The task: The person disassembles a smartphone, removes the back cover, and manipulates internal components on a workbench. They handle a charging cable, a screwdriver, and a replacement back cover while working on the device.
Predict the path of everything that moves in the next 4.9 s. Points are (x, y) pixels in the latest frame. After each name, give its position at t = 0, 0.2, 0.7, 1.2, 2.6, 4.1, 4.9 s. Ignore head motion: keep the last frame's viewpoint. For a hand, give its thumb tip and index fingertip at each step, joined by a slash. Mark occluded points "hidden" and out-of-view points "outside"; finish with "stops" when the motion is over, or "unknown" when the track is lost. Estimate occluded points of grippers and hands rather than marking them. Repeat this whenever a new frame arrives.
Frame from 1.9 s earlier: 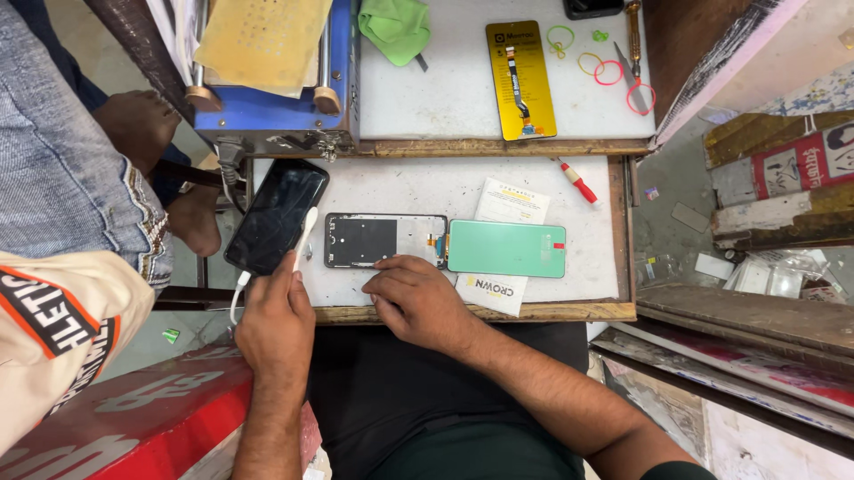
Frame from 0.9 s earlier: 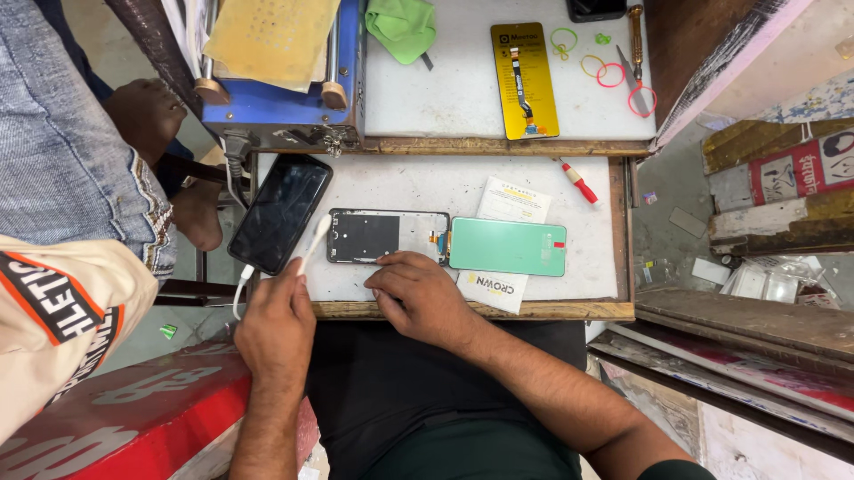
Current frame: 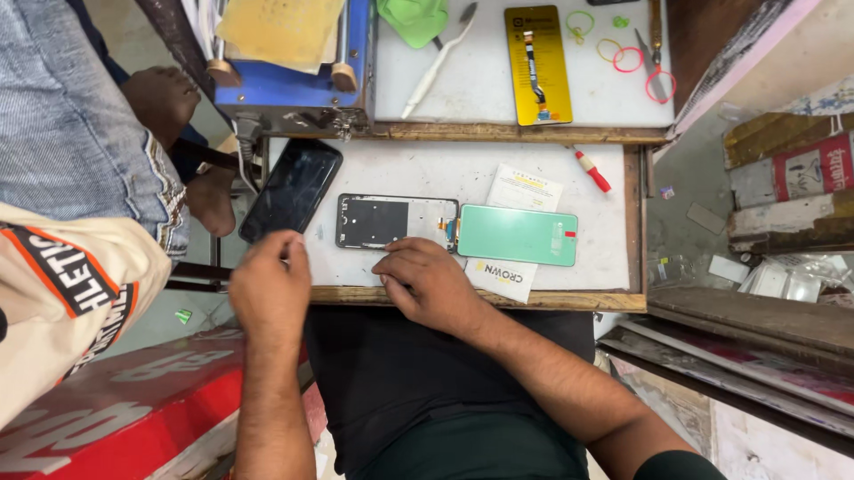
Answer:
left hand: (297, 236)/(294, 233) (328, 237)/(315, 236) (326, 245)/(318, 246) (334, 242)/(328, 237) (335, 248)/(332, 247) stops

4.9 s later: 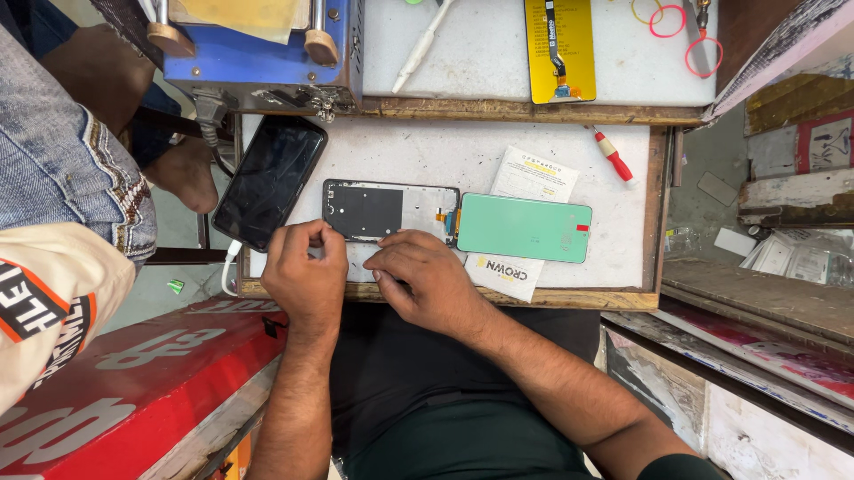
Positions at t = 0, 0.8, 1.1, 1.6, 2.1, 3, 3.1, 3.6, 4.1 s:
white toothbrush: (428, 35) (428, 35) (428, 35) (428, 35) (428, 35) (312, 228) (310, 244) (296, 283) (300, 256)
opened smartphone body: (391, 213) (392, 212) (393, 211) (393, 208) (399, 202) (392, 193) stops
left hand: (321, 225)/(321, 226) (322, 226)/(317, 219) (321, 225)/(317, 219) (329, 198)/(325, 188) (380, 102)/(368, 97) (310, 248)/(301, 220) (308, 271)/(299, 245) (286, 294)/(280, 269) (292, 281)/(287, 246)
right hand: (378, 275)/(370, 265) (381, 273)/(373, 265) (383, 272)/(374, 264) (386, 267)/(376, 259) (386, 262)/(375, 253) (384, 246)/(377, 239) (385, 245)/(378, 237) stops

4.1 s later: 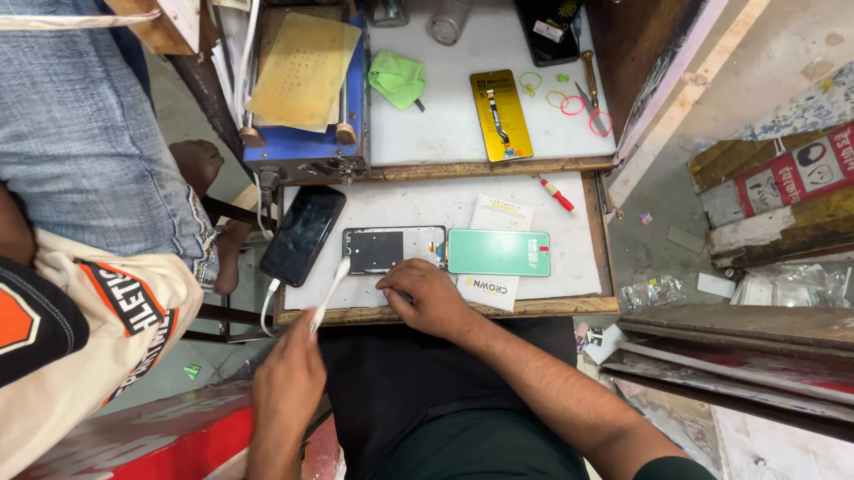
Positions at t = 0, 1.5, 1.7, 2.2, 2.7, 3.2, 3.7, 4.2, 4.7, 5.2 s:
white toothbrush: (324, 301) (365, 288) (395, 301) (386, 324) (334, 277) (315, 265) (385, 243) (467, 129) stops
left hand: (314, 336)/(309, 306) (358, 312)/(355, 309) (396, 326)/(392, 336) (377, 339)/(383, 371) (337, 310)/(335, 278) (321, 303)/(318, 276) (382, 274)/(382, 249) (482, 246)/(482, 205) (516, 302)/(539, 267) (502, 301)/(519, 231)
right hand: (390, 295)/(383, 288) (386, 304)/(382, 289) (406, 294)/(396, 274) (409, 301)/(400, 298) (392, 301)/(383, 292) (393, 305)/(385, 296) (393, 331)/(386, 324) (410, 340)/(401, 335) (474, 366)/(467, 356) (503, 332)/(499, 317)

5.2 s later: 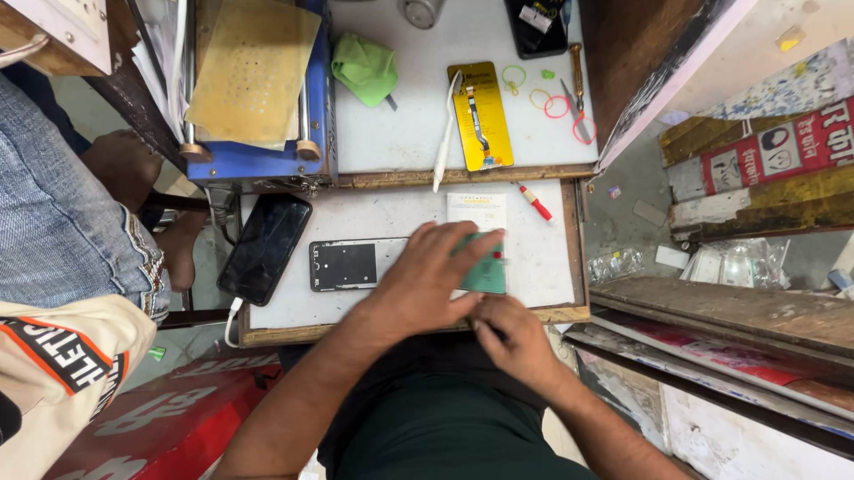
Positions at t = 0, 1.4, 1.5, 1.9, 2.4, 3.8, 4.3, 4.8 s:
opened smartphone body: (360, 264) (371, 264) (378, 264) (412, 262) stops
green-backed replacement screen: (474, 264) (373, 263) (380, 263) (412, 262) stops
red glue tube: (535, 203) (535, 203) (535, 203) (535, 203) (535, 203) (535, 203) (578, 202) (581, 170)
white Crown card: (476, 220) (476, 220) (476, 220) (494, 236) (496, 235) (512, 250) stops
left hand: (476, 300)/(496, 236) (347, 300)/(338, 239) (355, 298)/(345, 238) (383, 295)/(376, 237) (386, 300)/(372, 236) (438, 286)/(433, 231) stops
right hand: (476, 324)/(473, 310) (420, 294)/(404, 235) (429, 293)/(412, 236) (464, 303)/(461, 262) (459, 297)/(455, 264) (499, 251)/(495, 229) (570, 230)/(571, 218) (566, 115)/(565, 110)

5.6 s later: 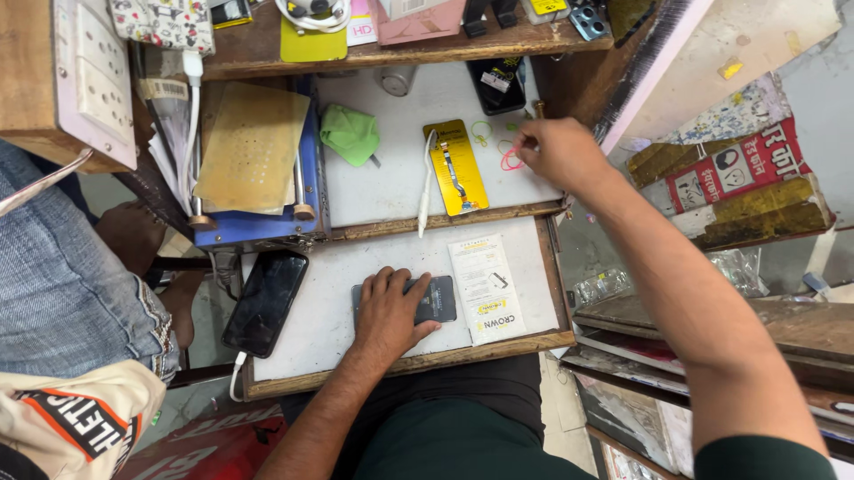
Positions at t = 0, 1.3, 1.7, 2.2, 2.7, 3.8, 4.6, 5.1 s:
opened smartphone body: (406, 303) (406, 303) (405, 302) (409, 304) (399, 303) (421, 306) (422, 309) (429, 307)
green-backed replacement screen: (406, 301) (406, 302) (405, 300) (409, 303) (399, 303) (418, 310) (418, 316) (424, 315)
bunch of colored rubber bands: (512, 156) (479, 147) (387, 171) (358, 189) stops
left hand: (437, 330)/(425, 276) (436, 329)/(426, 276) (435, 328)/(425, 274) (439, 330)/(430, 278) (435, 330)/(415, 278) (420, 304)/(414, 292) (436, 338)/(391, 282) (438, 342)/(397, 287)
right hand: (521, 152)/(520, 143) (486, 141)/(484, 142) (398, 170)/(388, 161) (446, 272)/(444, 245) (435, 299)/(437, 269) (429, 317)/(424, 291) (450, 304)/(425, 286) (454, 299)/(451, 283)

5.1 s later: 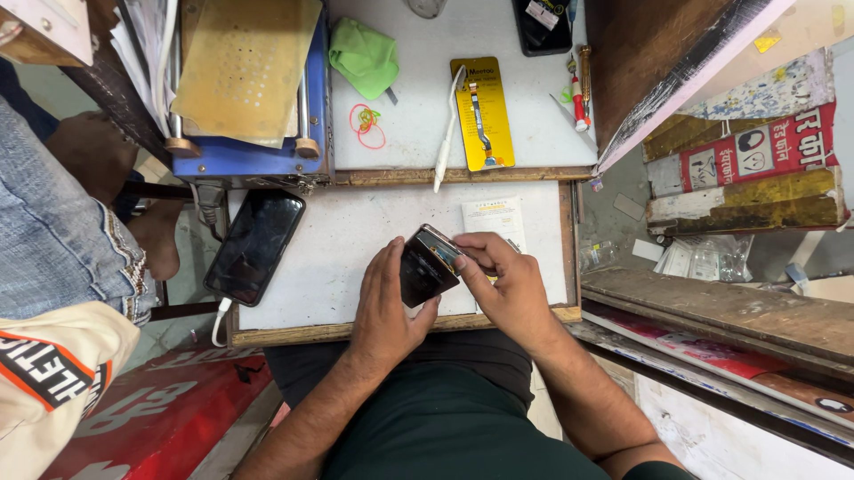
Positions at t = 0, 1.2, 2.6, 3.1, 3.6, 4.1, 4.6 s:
opened smartphone body: (430, 264) (429, 267) (442, 295) (438, 300) (439, 258) (428, 277) (424, 280)
green-backed replacement screen: (423, 272) (428, 270) (441, 300) (436, 307) (441, 263) (430, 282) (425, 284)
left hand: (433, 300)/(398, 240) (440, 300)/(433, 248) (443, 301)/(436, 279) (442, 278)/(431, 250) (399, 291)/(399, 279) (401, 293)/(403, 268) (394, 283)/(395, 260)
right hand: (458, 260)/(457, 242) (470, 260)/(462, 240) (455, 306)/(450, 279) (454, 284)/(450, 257) (494, 241)/(490, 229) (475, 271)/(473, 258) (471, 267)/(463, 253)

